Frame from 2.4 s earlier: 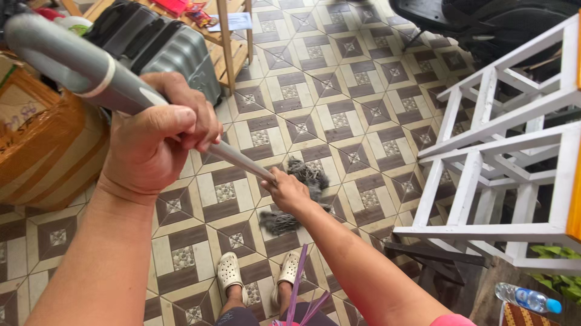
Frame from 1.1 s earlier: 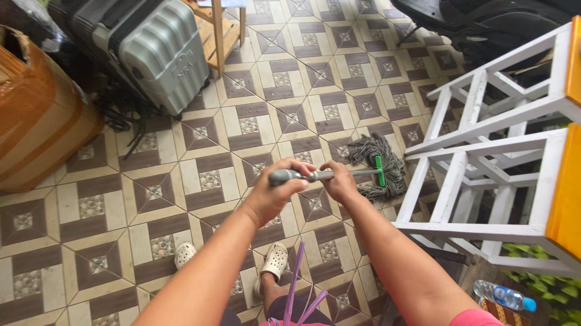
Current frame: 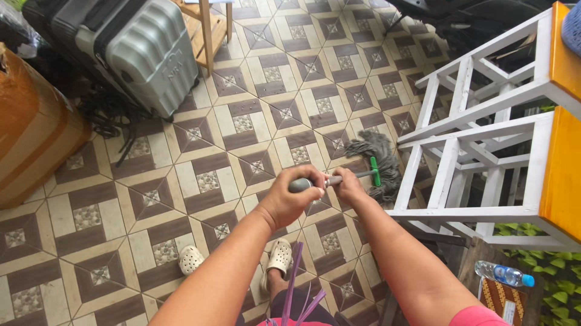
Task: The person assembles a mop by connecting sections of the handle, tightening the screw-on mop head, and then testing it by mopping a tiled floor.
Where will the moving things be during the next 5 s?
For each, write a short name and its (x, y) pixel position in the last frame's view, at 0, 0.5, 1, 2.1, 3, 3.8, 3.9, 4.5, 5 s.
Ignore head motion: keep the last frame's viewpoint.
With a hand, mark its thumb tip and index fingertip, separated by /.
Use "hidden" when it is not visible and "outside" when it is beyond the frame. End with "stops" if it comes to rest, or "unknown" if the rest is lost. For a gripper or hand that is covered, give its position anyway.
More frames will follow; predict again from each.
grey string mop with green head clamp: (343, 178) (236, 159) (257, 156) (242, 109) (243, 94) (229, 104) (223, 101) (130, 155) (232, 66)
left hand: (318, 192)/(320, 190) (141, 157)/(156, 169) (204, 196)/(202, 193) (204, 144)/(203, 144) (205, 129)/(203, 125) (196, 150)/(194, 148) (181, 148)/(182, 137) (6, 253)/(20, 249) (226, 92)/(227, 91)
right hand: (329, 179)/(333, 178) (222, 154)/(223, 151) (263, 162)/(264, 153) (248, 128)/(247, 116) (249, 117)/(245, 110) (233, 128)/(237, 119) (230, 127)/(232, 117) (143, 173)/(149, 162) (241, 100)/(234, 88)

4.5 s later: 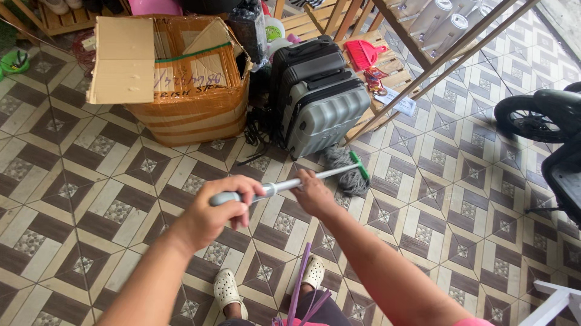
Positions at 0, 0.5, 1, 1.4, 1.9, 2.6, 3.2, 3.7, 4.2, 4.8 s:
grey string mop with green head clamp: (307, 179) (395, 154) (368, 164) (390, 152) (385, 158) (360, 174) (398, 142) (356, 158) (379, 154) (371, 171)
left hand: (240, 205)/(246, 208) (386, 173)/(383, 170) (338, 202)/(335, 188) (370, 187)/(369, 177) (353, 175)/(356, 167) (322, 215)/(321, 202) (366, 173)/(362, 167) (300, 187)/(303, 175) (345, 188)/(342, 179) (332, 193)/(335, 190)
right hand: (289, 187)/(296, 181) (379, 176)/(379, 164) (339, 191)/(342, 178) (372, 180)/(370, 164) (357, 173)/(361, 167) (328, 208)/(334, 188) (375, 185)/(386, 162) (334, 190)/(334, 164) (361, 184)/(362, 163) (347, 198)/(352, 176)

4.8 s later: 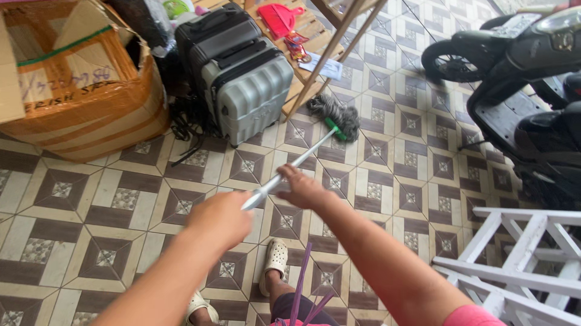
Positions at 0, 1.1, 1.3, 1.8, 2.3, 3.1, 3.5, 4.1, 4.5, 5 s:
grey string mop with green head clamp: (293, 166) (341, 154) (335, 159) (255, 199) (320, 174) (175, 242) (235, 212) outside outside outside
left hand: (246, 210)/(252, 203) (308, 183)/(309, 171) (297, 194)/(297, 185) (156, 254)/(168, 228) (284, 210)/(284, 199) outside (165, 294)/(166, 272) outside outside outside
right hand: (277, 197)/(279, 170) (319, 186)/(326, 167) (318, 188)/(323, 161) (225, 217)/(235, 204) (297, 200)/(301, 180) (149, 251)/(157, 233) (233, 219)/(236, 209) outside (80, 303)/(88, 295) (25, 324)/(44, 312)

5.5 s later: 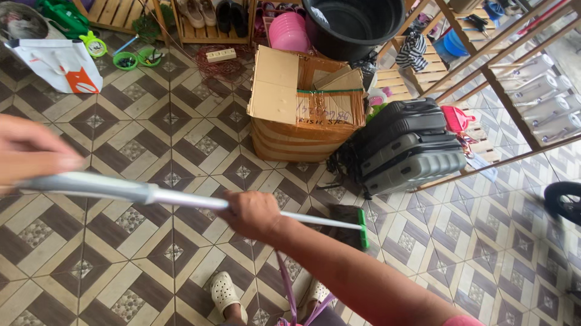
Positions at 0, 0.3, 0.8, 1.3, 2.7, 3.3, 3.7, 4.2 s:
grey string mop with green head clamp: (263, 212) (323, 220) (301, 191) (334, 203) (418, 211) (430, 271) (432, 279) (469, 262)
left hand: (79, 156)/(77, 158) (272, 210)/(265, 209) (238, 179)/(222, 180) (285, 193)/(270, 189) (392, 210)/(384, 206) (405, 251)/(401, 242) (421, 237)/(411, 226) (475, 229)/(458, 211)
right hand: (217, 212)/(227, 209) (302, 222)/(305, 220) (274, 196)/(280, 196) (308, 211)/(310, 209) (382, 220)/(389, 215) (392, 270)/(403, 268) (386, 262)/(397, 267) (424, 236)/(428, 245)

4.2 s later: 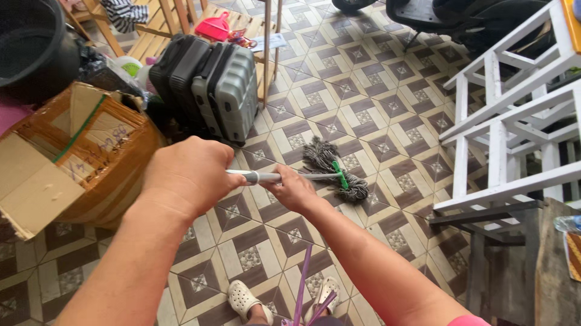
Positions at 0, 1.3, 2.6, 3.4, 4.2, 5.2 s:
grey string mop with green head clamp: (292, 177) (240, 178) (379, 170) (389, 199) (363, 161) (349, 191)
left hand: (243, 181)/(220, 180) (142, 95)/(159, 92) (368, 94)/(379, 94) (362, 163)/(374, 165) (343, 90)/(346, 87) (330, 170)/(337, 168)
right hand: (261, 184)/(275, 180) (234, 179)/(248, 174) (343, 178)/(346, 170) (362, 205)/(363, 199) (330, 179)/(336, 155) (322, 192)/(328, 181)

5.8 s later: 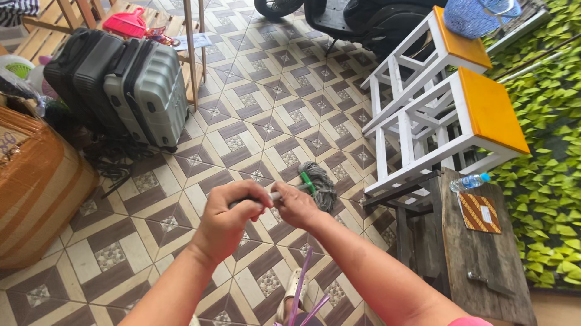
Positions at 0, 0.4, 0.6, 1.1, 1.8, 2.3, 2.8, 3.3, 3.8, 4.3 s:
grey string mop with green head clamp: (289, 192) (347, 160) (350, 156) (325, 202) (354, 181) (365, 159) (267, 233) (268, 215) (283, 157) (243, 252)
left hand: (257, 207)/(267, 207) (348, 178)/(358, 177) (356, 170)/(364, 166) (303, 221)/(319, 228) (349, 209)/(358, 212) (361, 167)/(371, 171) (254, 280)/(275, 280) (240, 260)/(261, 255) (275, 180)/(286, 176) outside
right hand: (273, 201)/(273, 192) (332, 180)/(332, 166) (334, 181)/(336, 161) (301, 215)/(299, 205) (339, 202)/(333, 184) (342, 178)/(342, 160) (243, 237)/(234, 228) (252, 223)/(246, 221) (271, 174)/(268, 168) (217, 263)/(212, 256)

